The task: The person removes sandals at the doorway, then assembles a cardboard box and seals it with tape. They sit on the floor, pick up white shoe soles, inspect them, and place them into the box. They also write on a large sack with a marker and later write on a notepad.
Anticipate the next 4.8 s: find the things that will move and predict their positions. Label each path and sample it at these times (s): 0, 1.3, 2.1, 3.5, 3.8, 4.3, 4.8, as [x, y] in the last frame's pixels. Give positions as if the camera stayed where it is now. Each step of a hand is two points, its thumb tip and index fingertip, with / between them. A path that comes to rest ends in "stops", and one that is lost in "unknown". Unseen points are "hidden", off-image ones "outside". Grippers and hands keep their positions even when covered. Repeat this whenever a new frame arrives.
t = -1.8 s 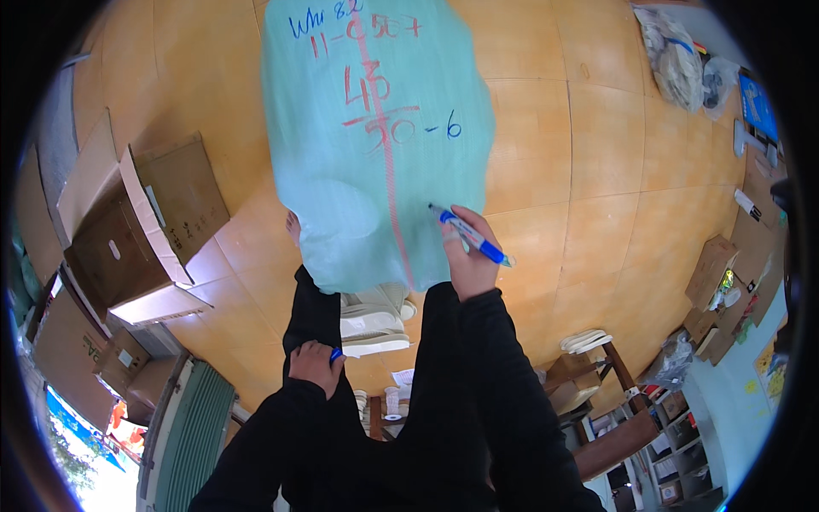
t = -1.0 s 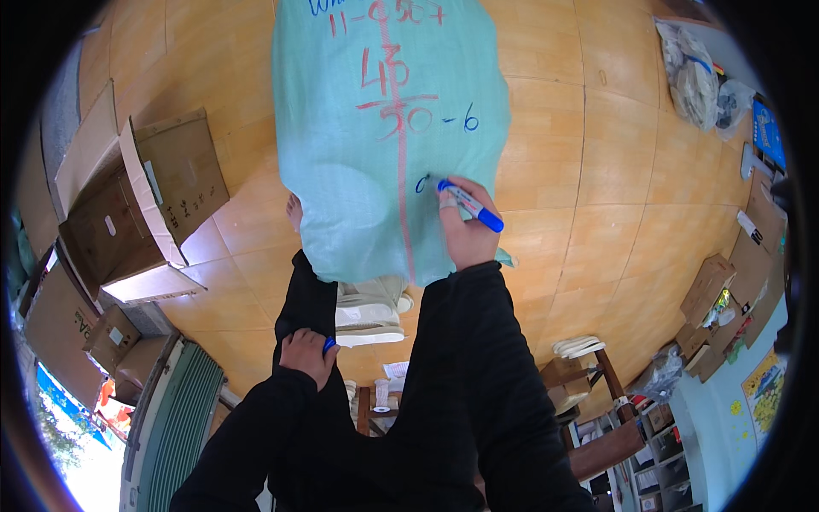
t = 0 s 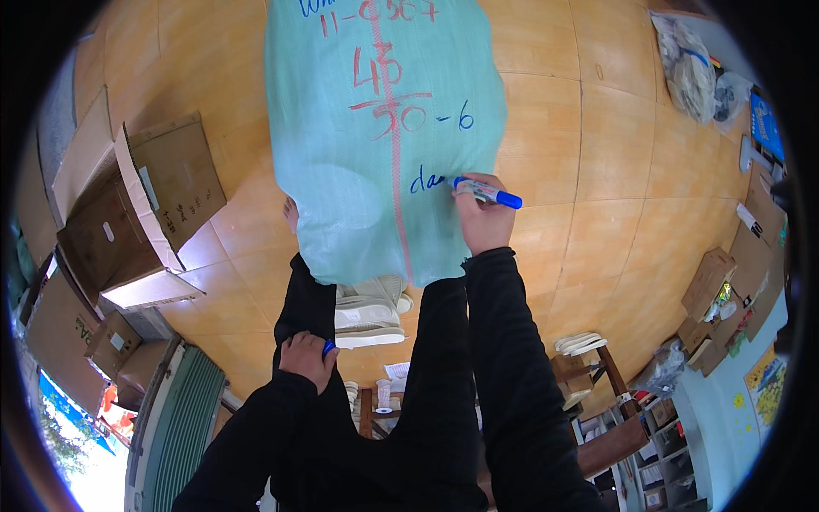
blue and white marker: [485, 192] [493, 194] [497, 182] [513, 186] [511, 181] [525, 188] [474, 381]
blue marker cap: [329, 347] [328, 348] [327, 348] [326, 349] [326, 348] [325, 349] [398, 404]
left hand: [335, 352]/[321, 345] [335, 352]/[323, 345] [335, 352]/[320, 344] [334, 353]/[319, 343] [335, 353]/[320, 344] [334, 353]/[319, 345] [405, 420]/[401, 404]
right hand: [460, 184]/[464, 177] [465, 186]/[469, 177] [475, 175]/[480, 168] [492, 178]/[494, 171] [493, 173]/[495, 165] [509, 176]/[509, 170] [474, 377]/[455, 376]

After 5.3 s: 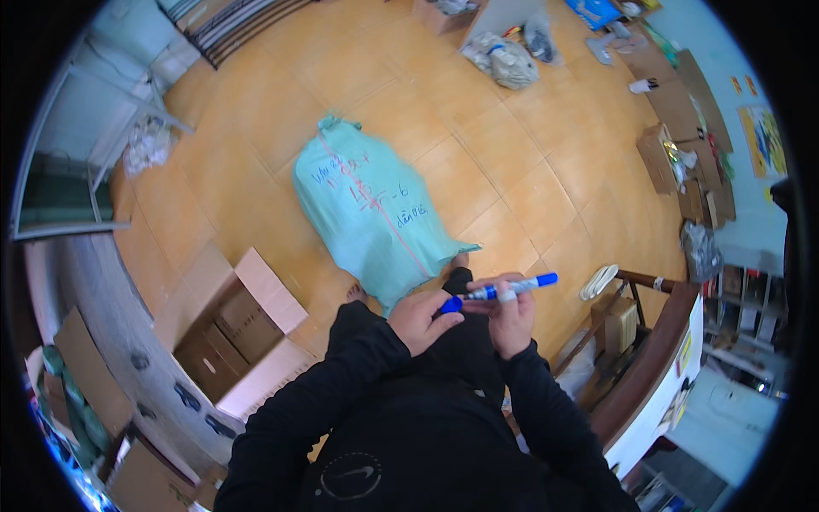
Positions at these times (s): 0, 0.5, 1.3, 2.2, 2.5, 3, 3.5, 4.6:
blue and white marker: [509, 288] [493, 443] [320, 432] hidden hidden hidden hidden outside
blue marker cap: [450, 306] [449, 446] hidden hidden hidden hidden hidden hidden
dark red ballpoint pen: hidden hidden hidden hidden hidden [387, 495] hidden outside
left hand: [462, 319]/[452, 309] [443, 445]/[427, 464] [318, 443]/[318, 437] [326, 428]/[324, 419] [333, 426]/[331, 417] [340, 437]/[337, 428] [349, 463]/[342, 453] outside
right hand: [500, 284]/[493, 283] [462, 441]/[465, 434] [370, 485]/[367, 482] [387, 486]/[388, 483] [387, 490]/[387, 487] [384, 493]/[384, 489] outside outside

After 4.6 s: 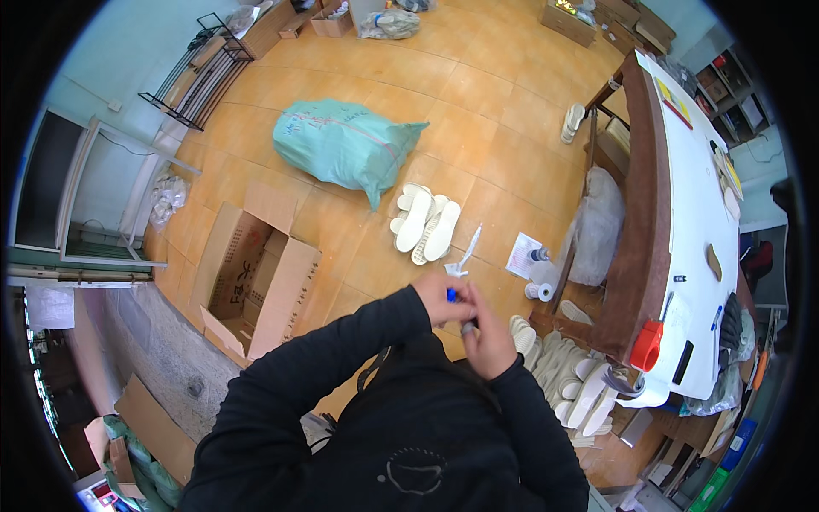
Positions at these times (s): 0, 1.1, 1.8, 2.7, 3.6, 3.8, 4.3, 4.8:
blue and white marker: [452, 296] [592, 384] [581, 369] hidden hidden [630, 306] hidden hidden
dark red ballpoint pen: [470, 328] [673, 405] [680, 386] [676, 418] [674, 370] [674, 341] [668, 360] [680, 376]
white paper notepad: [665, 362] [665, 362] [665, 362] [656, 348] [669, 341] [654, 336] [656, 346] [653, 343]
red tape dispenser: [646, 346] [646, 346] [646, 346] [646, 346] [646, 346] [644, 350] [694, 310] [689, 307]
left hand: [469, 309]/[466, 312] [600, 395]/[593, 390] [591, 378]/[580, 372] [600, 394]/[606, 381] [654, 357]/[656, 345] [641, 347]/[638, 337] [687, 300]/[687, 290] [655, 336]/[662, 326]
right hand: [464, 318]/[473, 284] [694, 415]/[689, 393] [682, 376]/[682, 370] [678, 403]/[673, 404] [667, 369]/[676, 360] [666, 342]/[675, 334] [663, 355]/[673, 350] [685, 369]/[683, 359]

